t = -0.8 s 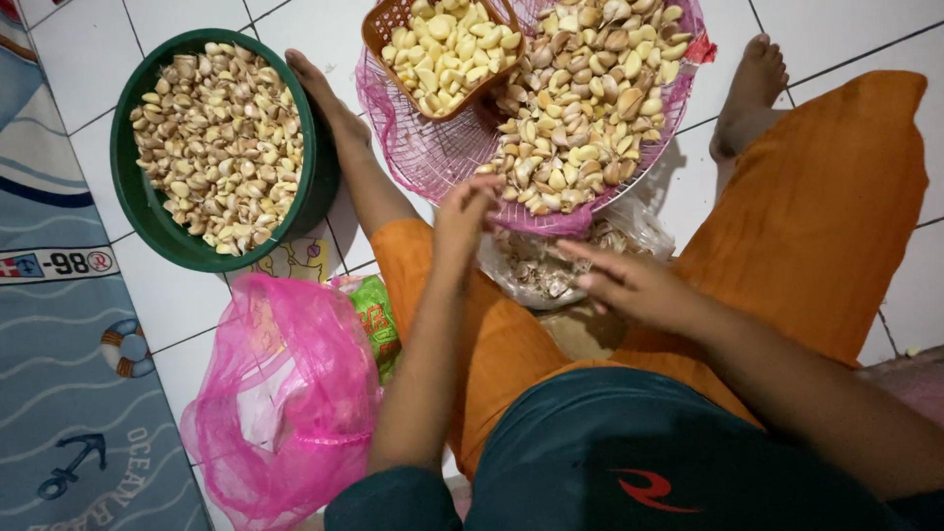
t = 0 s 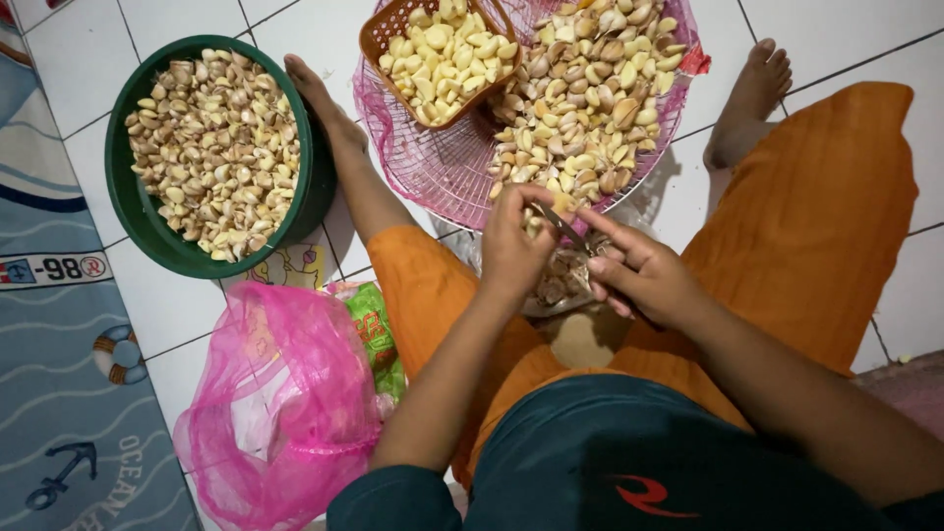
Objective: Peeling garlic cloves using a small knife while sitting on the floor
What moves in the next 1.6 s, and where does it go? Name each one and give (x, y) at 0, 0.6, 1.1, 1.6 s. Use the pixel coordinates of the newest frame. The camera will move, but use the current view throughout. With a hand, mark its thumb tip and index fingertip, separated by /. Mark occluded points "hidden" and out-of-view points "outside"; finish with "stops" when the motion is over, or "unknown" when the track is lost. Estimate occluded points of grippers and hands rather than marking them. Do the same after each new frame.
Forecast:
garlic clove: (534, 223) (545, 244) (542, 250) (537, 254)
left hand: (567, 220)/(549, 203) (567, 244)/(558, 229) (570, 252)/(553, 240) (571, 262)/(564, 239)
right hand: (595, 266)/(585, 208) (594, 261)/(577, 211) (597, 257)/(581, 221) (594, 258)/(574, 229)

